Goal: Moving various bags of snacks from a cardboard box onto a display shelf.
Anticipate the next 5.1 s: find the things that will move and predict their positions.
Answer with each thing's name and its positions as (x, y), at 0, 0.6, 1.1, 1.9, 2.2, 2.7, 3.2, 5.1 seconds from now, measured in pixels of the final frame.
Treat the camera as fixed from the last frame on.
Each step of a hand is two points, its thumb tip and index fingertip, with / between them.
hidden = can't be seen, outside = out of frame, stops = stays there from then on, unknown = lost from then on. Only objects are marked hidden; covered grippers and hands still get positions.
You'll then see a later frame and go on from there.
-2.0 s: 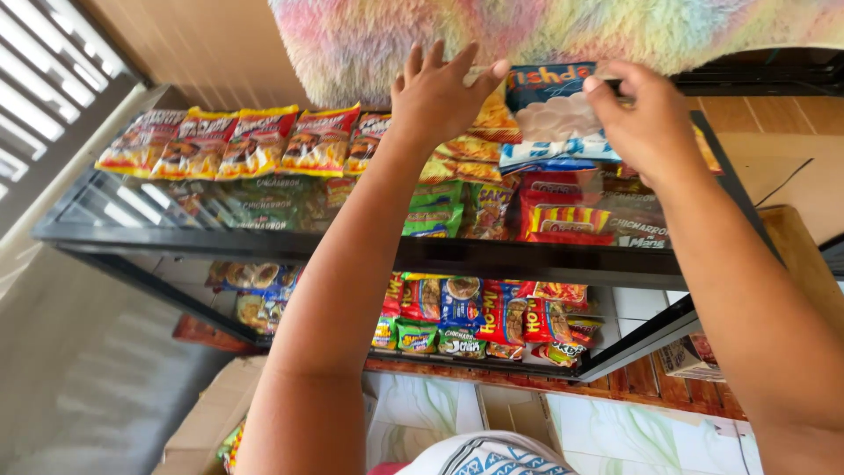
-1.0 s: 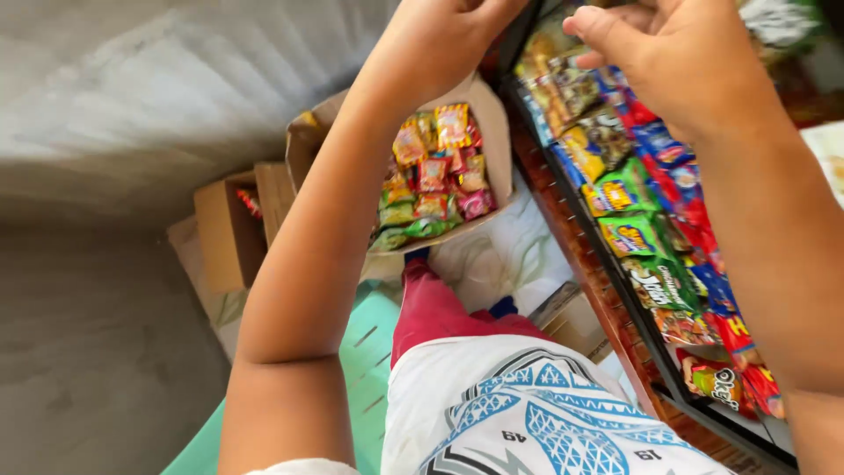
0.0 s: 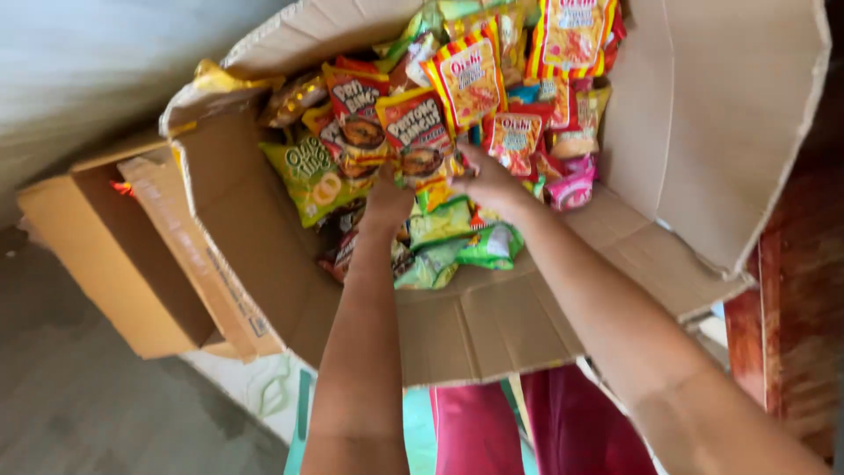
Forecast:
red and yellow Pritong Bangus cracker bag: (417, 139) (459, 217) hidden hidden hidden hidden hidden hidden
left hand: (409, 180)/(388, 156) (455, 234)/(420, 191) unknown
right hand: (445, 176)/(453, 139) (499, 261)/(497, 229) unknown

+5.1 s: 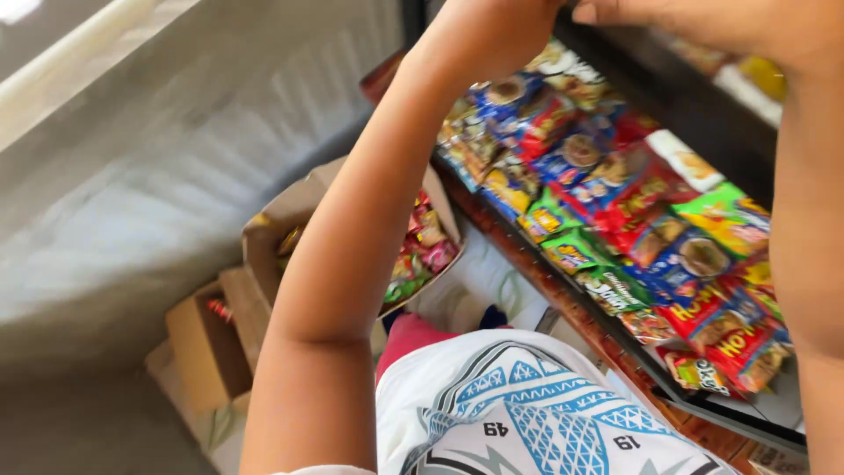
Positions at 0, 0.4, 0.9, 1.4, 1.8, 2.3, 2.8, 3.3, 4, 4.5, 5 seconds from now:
red and yellow Pritong Bangus cracker bag: hidden hidden (298, 197) (322, 215) (321, 232) (324, 205) (332, 170) (333, 117) outside outside outside
right hand: (580, 40)/(592, 30) (386, 139)/(397, 120) (353, 222)/(355, 220) (335, 248)/(329, 223) (338, 247)/(336, 237) (333, 206)/(334, 200) (349, 142)/(345, 144) (353, 89)/(353, 84) outside outside outside

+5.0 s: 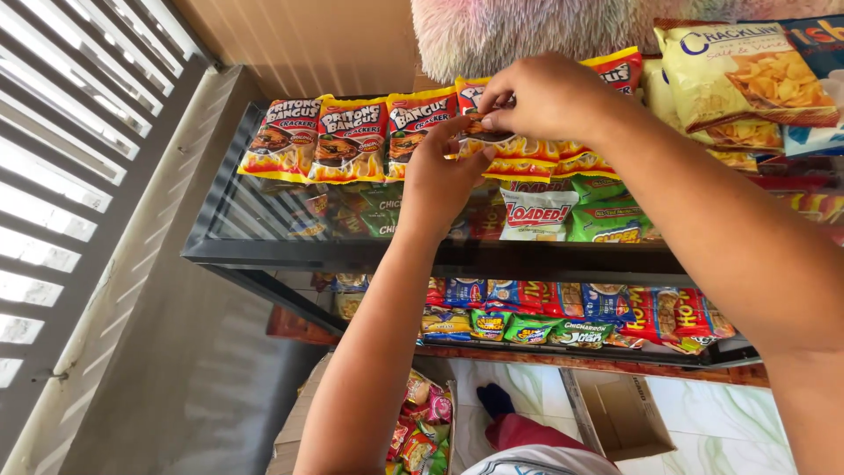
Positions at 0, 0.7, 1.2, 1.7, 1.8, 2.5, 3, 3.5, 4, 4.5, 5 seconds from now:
red and yellow Pritong Bangus cracker bag: (509, 129) (491, 137) (474, 109) stops
red and yellow Pritong Bangus cracker bag: outside outside outside outside outside (360, 474) outside outside outside outside (351, 374)
left hand: (491, 153)/(472, 121) (480, 160)/(458, 129) (444, 228)/(415, 205) (347, 464)/(333, 452) outside outside outside outside outside outside/(286, 474) (326, 429)/(316, 380)
right hand: (486, 125)/(483, 108) (485, 115)/(487, 99) (431, 188)/(429, 171) (381, 436)/(377, 429) (368, 463)/(367, 458) outside/(368, 473) outside outside outside/(329, 470) (315, 458)/(309, 447) (353, 317)/(346, 309)

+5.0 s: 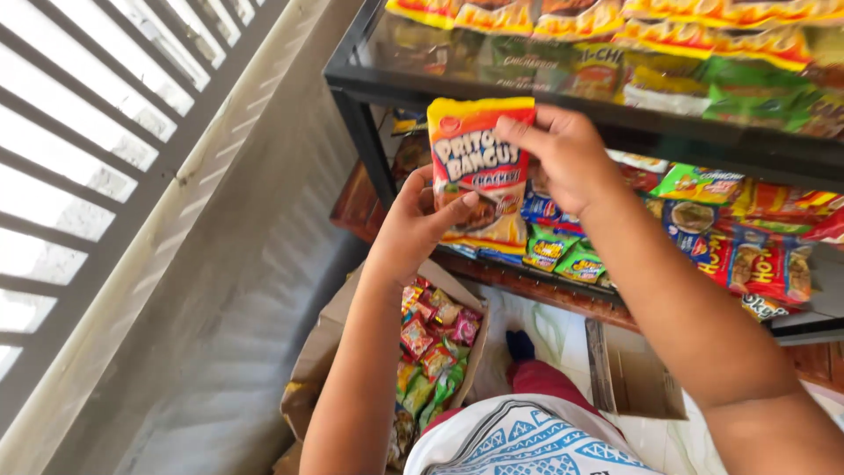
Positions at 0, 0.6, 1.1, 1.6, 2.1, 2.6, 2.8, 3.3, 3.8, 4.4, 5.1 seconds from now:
red and yellow Pritong Bangus cracker bag: (481, 173) outside outside outside (542, 6) stops
green Super Crunch corn chips bag: (395, 320) (395, 320) (395, 320) (395, 320) (395, 320) (395, 320) (395, 320) (395, 320) (400, 313) (394, 315) (437, 301)
left hand: (466, 191)/(455, 168) outside outside outside outside (460, 150)/(460, 150) (401, 218)/(401, 214) (391, 322)/(389, 321) (403, 324)/(392, 329) (398, 314)/(388, 315) (427, 291)/(427, 286)
right hand: (505, 123)/(496, 121) outside outside outside unknown

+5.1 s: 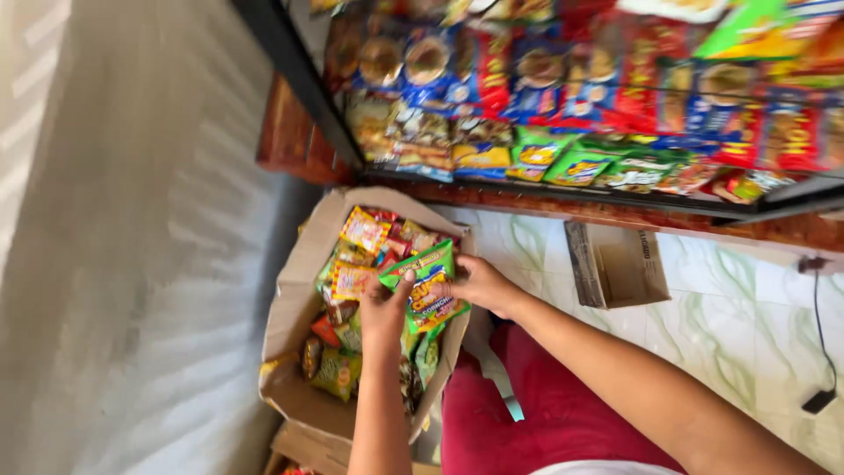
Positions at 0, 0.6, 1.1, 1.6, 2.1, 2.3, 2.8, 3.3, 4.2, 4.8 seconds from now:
green Super Crunch corn chips bag: (427, 286) (744, 157) (788, 46) (758, 31) (768, 36) (771, 37) (779, 41) stops
brown Mang Juan chicharron bag: (382, 376) (382, 376) (382, 376) (382, 376) (382, 376) (382, 376) (382, 376) (382, 376) (401, 367) (414, 378)
left hand: (410, 276)/(406, 269) (722, 193)/(697, 143) (774, 86)/(760, 40) (742, 42)/outside (765, 56)/outside (771, 61)/(750, 2) (714, 113)/(670, 64) (522, 259)/(507, 252) (393, 382)/(386, 385) (397, 386)/(390, 384)
right hand: (432, 290)/(430, 270) (741, 201)/(736, 184) (802, 85)/(808, 73) (785, 42)/(804, 31) (787, 60)/(815, 35) (791, 68)/(839, 28) (757, 118)/(789, 102) (555, 245)/(550, 226) (411, 364)/(406, 354) (412, 371)/(413, 362)

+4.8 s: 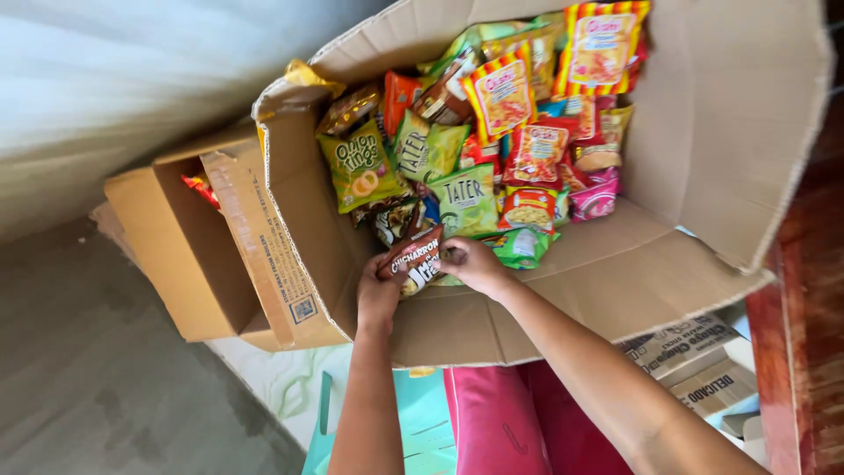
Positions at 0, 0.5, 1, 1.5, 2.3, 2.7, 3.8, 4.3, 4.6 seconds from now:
brown Mang Juan chicharron bag: (414, 263) (717, 454) hidden hidden hidden hidden hidden hidden hidden
left hand: (402, 266)/(393, 253) (557, 325)/(528, 292) unknown
right hand: (434, 267)/(440, 254) (640, 340)/(619, 247) unknown

